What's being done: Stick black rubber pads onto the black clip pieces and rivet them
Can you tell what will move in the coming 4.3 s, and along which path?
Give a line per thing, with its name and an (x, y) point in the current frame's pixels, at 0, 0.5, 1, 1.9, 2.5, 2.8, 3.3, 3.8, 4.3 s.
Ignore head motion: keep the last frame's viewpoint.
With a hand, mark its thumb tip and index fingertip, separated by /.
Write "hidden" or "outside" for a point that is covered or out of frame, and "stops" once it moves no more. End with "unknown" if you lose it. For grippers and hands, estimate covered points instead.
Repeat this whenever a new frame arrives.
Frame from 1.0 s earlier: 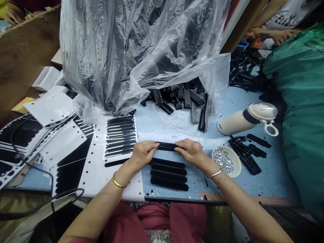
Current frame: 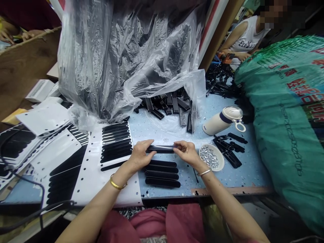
black clip with rubber pad: (162, 148) (163, 151) (164, 151) (162, 151) (163, 151) (164, 152) (163, 152) (161, 152) (163, 155)
left hand: (154, 150)/(155, 141) (158, 152)/(160, 150) stops
right hand: (174, 149)/(173, 145) (170, 148)/(172, 149) (169, 145)/(173, 151) (167, 143)/(173, 151) (170, 147)/(173, 151) (174, 143)/(171, 146) (169, 147)/(172, 153) (163, 149)/(167, 152) (174, 142)/(174, 150)

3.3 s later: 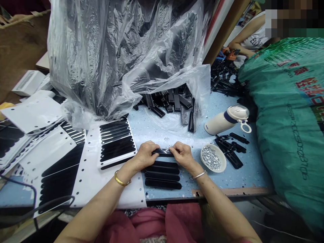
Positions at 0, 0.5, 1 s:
right hand: (170, 147)/(173, 154) (164, 150)/(168, 153) (175, 142)/(174, 150)

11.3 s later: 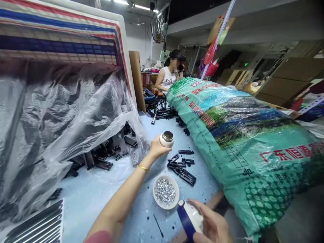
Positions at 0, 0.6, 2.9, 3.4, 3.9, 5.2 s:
thermos lid with ring handle: (190, 218) (174, 128) (169, 137) stops
bunch of black clip pieces: (104, 154) (104, 154) (112, 149) (107, 165) (105, 170) (100, 164)
left hand: (171, 149)/(165, 137) (165, 152)/(157, 139) (105, 133)/(103, 133) (115, 163)/(113, 158) (96, 194)/(94, 177) outside
right hand: (198, 235)/(186, 203) (170, 135)/(175, 130) unknown

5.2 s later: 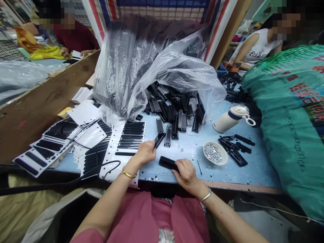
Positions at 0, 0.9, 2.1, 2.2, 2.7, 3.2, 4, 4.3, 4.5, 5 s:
black plastic clip piece: (159, 140) (155, 144) (168, 155) (168, 155) (168, 157) stops
black plastic clip piece: (168, 135) (168, 135) (168, 135) (168, 135) (168, 135) (160, 137) (166, 153) stops
black plastic clip piece: hidden hidden hidden hidden hidden hidden hidden (171, 127) (167, 146) (167, 147)
left hand: (154, 149)/(155, 146) (151, 153)/(155, 154) (167, 162)/(161, 158) (168, 167)/(162, 158) (172, 151)/(164, 146) (154, 143)/(157, 139) (176, 133)/(170, 133) (165, 134)/(165, 135) (158, 146)/(159, 145) (160, 145)/(159, 147)
right hand: (175, 168)/(174, 165) (175, 165)/(172, 160) (176, 166)/(179, 157) (177, 166)/(181, 152) (173, 166)/(176, 152) (183, 154)/(181, 152) (174, 146)/(175, 150) (184, 141)/(182, 142) (186, 138)/(183, 139) (170, 135)/(175, 136)

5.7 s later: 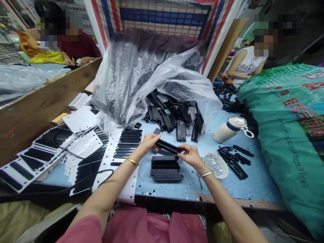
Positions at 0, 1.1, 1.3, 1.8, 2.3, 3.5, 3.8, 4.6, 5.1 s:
black plastic clip piece: (165, 172) (165, 172) (165, 172) (170, 176) stops
black plastic clip piece: (165, 159) (165, 165) (165, 165) (169, 166) stops
black plastic clip piece: (167, 146) (165, 156) (165, 156) (169, 160) stops
left hand: (161, 138)/(161, 141) (154, 161)/(150, 168) (150, 157)/(150, 157) (158, 163)/(159, 154) (151, 147)/(154, 140) (154, 166)/(155, 156) (155, 167)/(156, 158) (158, 174)/(155, 159) (155, 173)/(153, 158)
right hand: (179, 154)/(177, 149) (177, 163)/(178, 170) (180, 158)/(180, 164) (183, 160)/(178, 160) (189, 164)/(186, 161) (210, 164)/(209, 165) (213, 161)/(212, 164) (206, 162)/(204, 163) (169, 167)/(166, 166)

